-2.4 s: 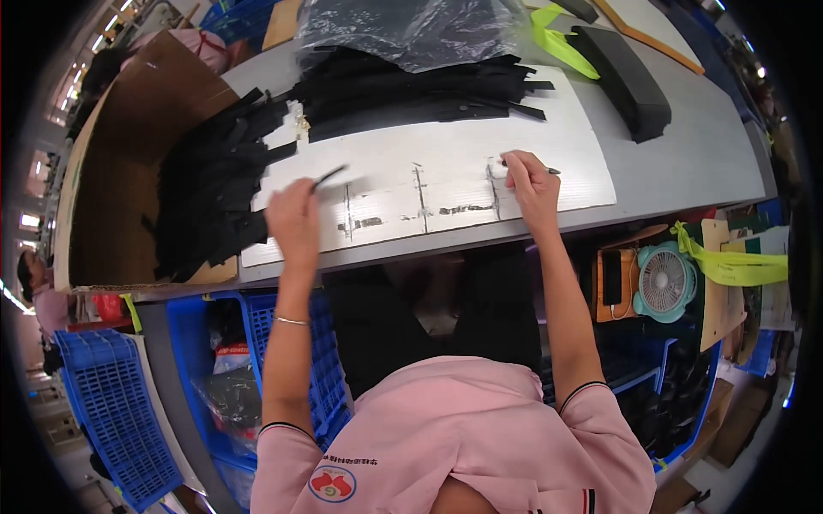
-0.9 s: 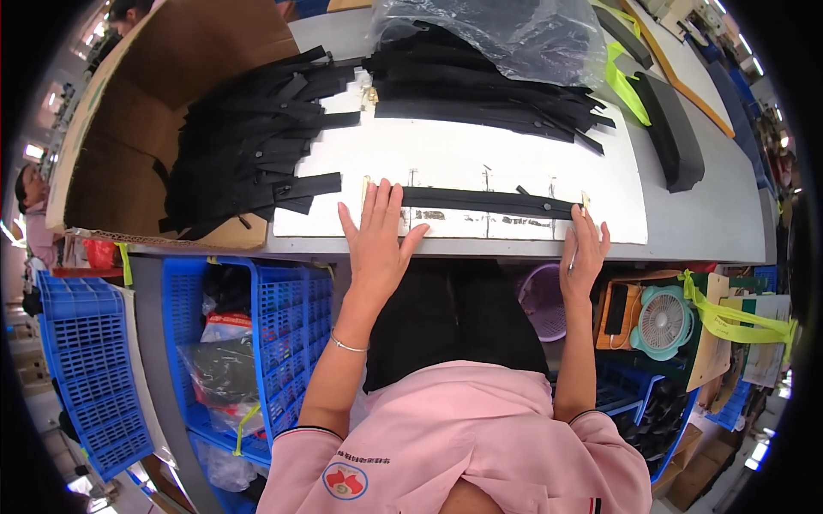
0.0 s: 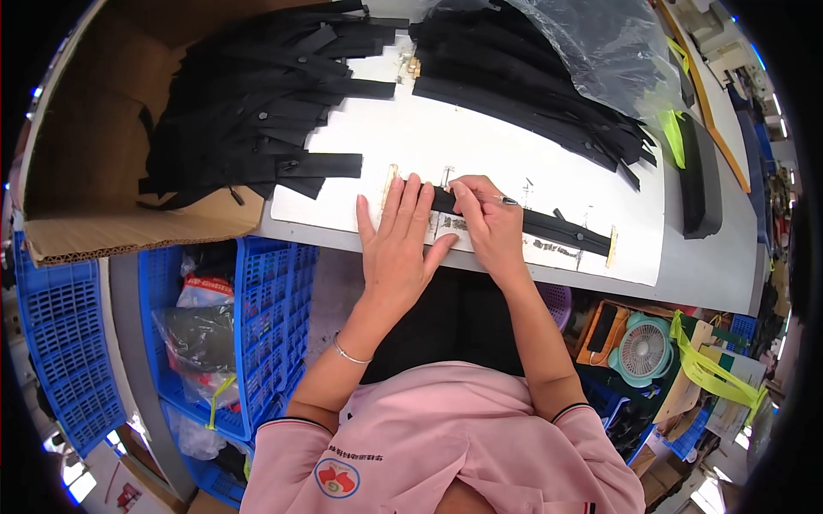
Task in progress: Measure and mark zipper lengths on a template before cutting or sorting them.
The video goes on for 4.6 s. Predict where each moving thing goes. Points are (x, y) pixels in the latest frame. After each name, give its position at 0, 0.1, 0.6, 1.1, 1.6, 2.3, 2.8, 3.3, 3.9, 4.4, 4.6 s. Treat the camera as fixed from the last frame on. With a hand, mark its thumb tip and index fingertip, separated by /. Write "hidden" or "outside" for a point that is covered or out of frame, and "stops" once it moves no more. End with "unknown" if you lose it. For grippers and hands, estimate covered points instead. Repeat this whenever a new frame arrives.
black zipper: (503, 214) (503, 216) (505, 218) (501, 216) (501, 217) (499, 217) (501, 217) (492, 216) (485, 212) (483, 210) (489, 214)
silver pen with black tip: (486, 197) (483, 196) (477, 202) (559, 219) (553, 217) (541, 218) (616, 237) (606, 236) (593, 234) stops
right hand: (457, 189)/(454, 190) (455, 190)/(453, 190) (450, 199)/(448, 207) (534, 206)/(523, 216) (533, 206)/(526, 224) (525, 214)/(519, 220) (601, 226)/(585, 231) (593, 224)/(579, 229) (583, 224)/(575, 228) (580, 229)/(573, 237) (584, 234)/(575, 239)

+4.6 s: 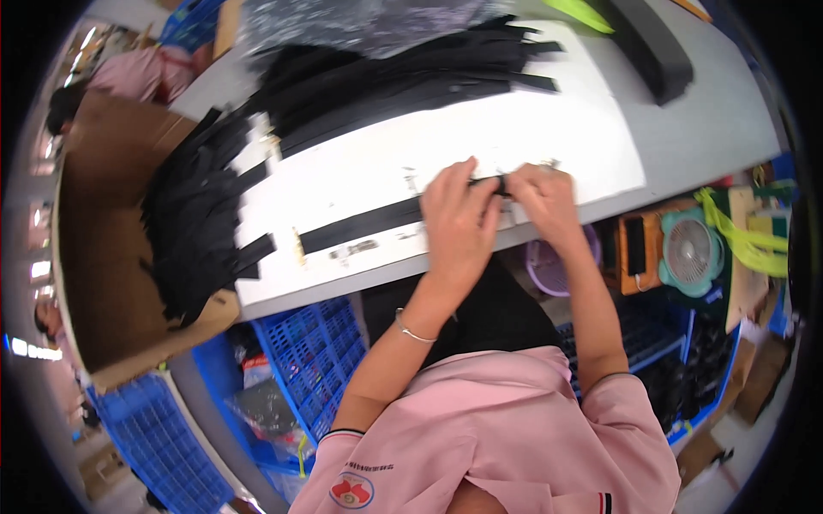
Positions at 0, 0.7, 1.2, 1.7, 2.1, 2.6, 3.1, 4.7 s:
black zipper: (417, 209) (414, 154) stops
black zipper: (221, 266) (221, 266) (245, 250) (383, 228) (416, 207) (401, 215) (399, 215) (408, 212)
silver pen with black tip: (535, 173) (569, 166) (558, 165) (489, 235) (561, 224) (567, 226) (380, 202) (464, 180)
left hand: (492, 205)/(489, 184) (357, 224)/(353, 186) (272, 232)/(267, 232) (453, 230)/(449, 199) (402, 256)/(369, 221) (368, 263)/(331, 232) stops
right hand: (514, 178)/(512, 187) (544, 151)/(530, 141) (531, 152)/(518, 143) (482, 214)/(478, 188) (552, 201)/(551, 178) (546, 195)/(544, 170) (354, 211)/(352, 208) (432, 183)/(436, 190)

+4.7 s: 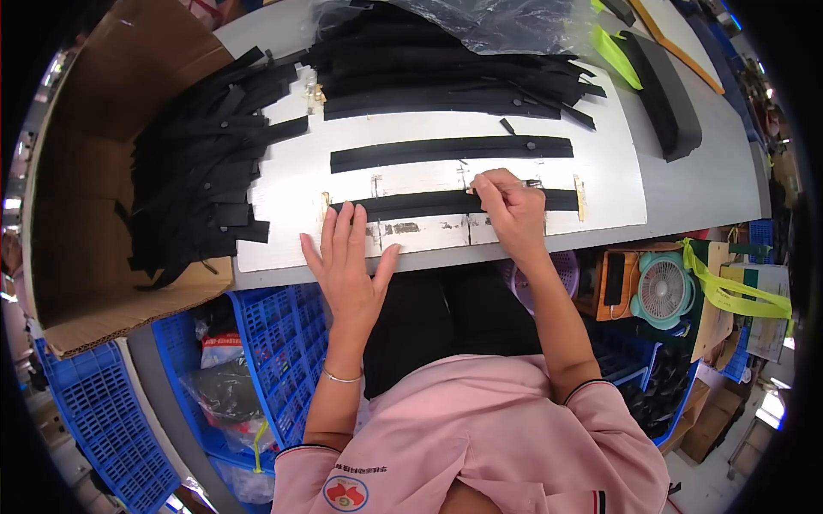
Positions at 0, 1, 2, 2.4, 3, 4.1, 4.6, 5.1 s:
black zipper: (455, 202) (460, 202) (464, 203) (462, 203) (458, 204) (435, 146) (461, 134) (461, 134)
black zipper: hidden hidden hidden hidden (253, 133) (238, 158) (378, 206) (473, 203)
silver pen with black tip: (507, 185) (490, 197) (562, 187) (563, 192) (582, 198) (542, 189) (553, 196) (555, 243)
left hand: (394, 248)/(359, 212) (461, 239)/(450, 204) (523, 207)/(526, 196) (522, 207)/(524, 198) (519, 218)/(521, 193) (257, 163)/(246, 150) (402, 201)/(405, 188) (459, 211)/(463, 185)
right hand: (477, 181)/(476, 188) (467, 195)/(471, 207) (543, 180)/(537, 186) (543, 184)/(539, 190) (559, 195)/(551, 201) (526, 182)/(529, 150) (538, 179)/(546, 154) (537, 234)/(550, 202)

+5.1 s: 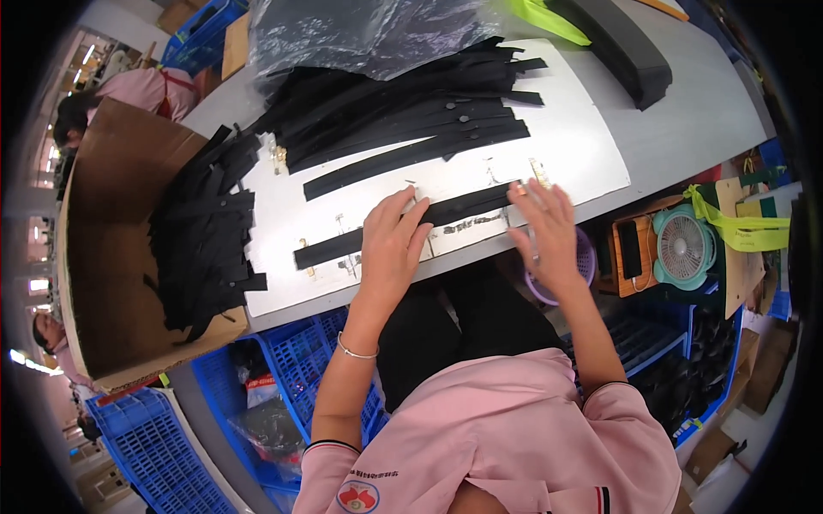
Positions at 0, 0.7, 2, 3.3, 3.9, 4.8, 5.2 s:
black zipper: (409, 221) (396, 227) (384, 229) (394, 226) (406, 221) (419, 219) (427, 219)
silver pen with black tip: (531, 234) (548, 223) (382, 224) (452, 193) (451, 203) (530, 174) (527, 177)
left hand: (426, 226)/(423, 201) (375, 272)/(353, 243) (381, 270)/(349, 243) (423, 245)/(410, 224) (424, 230)/(421, 221) (488, 206)/(488, 197) (490, 206)/(490, 198)
right hand: (513, 228)/(515, 194) (532, 205)/(523, 181) (359, 241)/(367, 242) (427, 198)/(430, 199) (428, 211)/(436, 218) (505, 171)/(502, 178) (505, 174)/(503, 185)

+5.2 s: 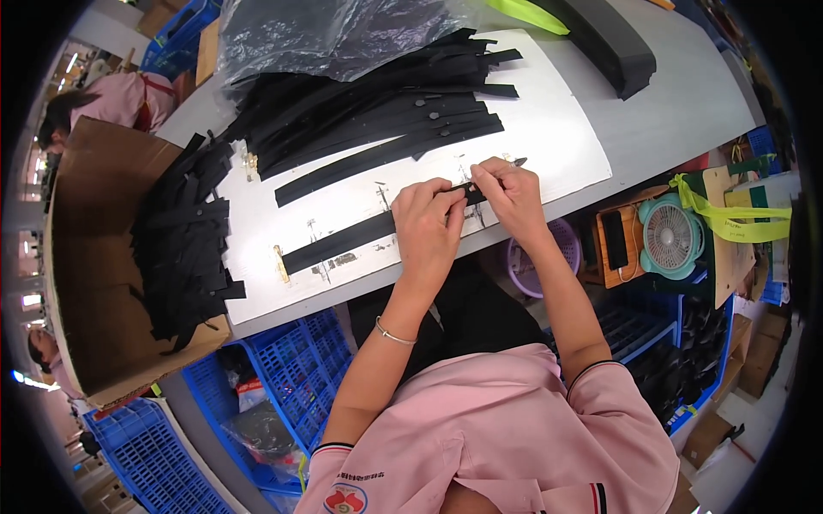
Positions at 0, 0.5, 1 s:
black zipper: (390, 222) (389, 219) (379, 167)
silver pen with black tip: (499, 171) (495, 172) (526, 155)
left hand: (461, 203)/(460, 194) (467, 207)/(465, 198) (438, 175)/(437, 146)
right hand: (475, 169)/(474, 180) (483, 178)/(487, 189) (508, 140)/(496, 128)

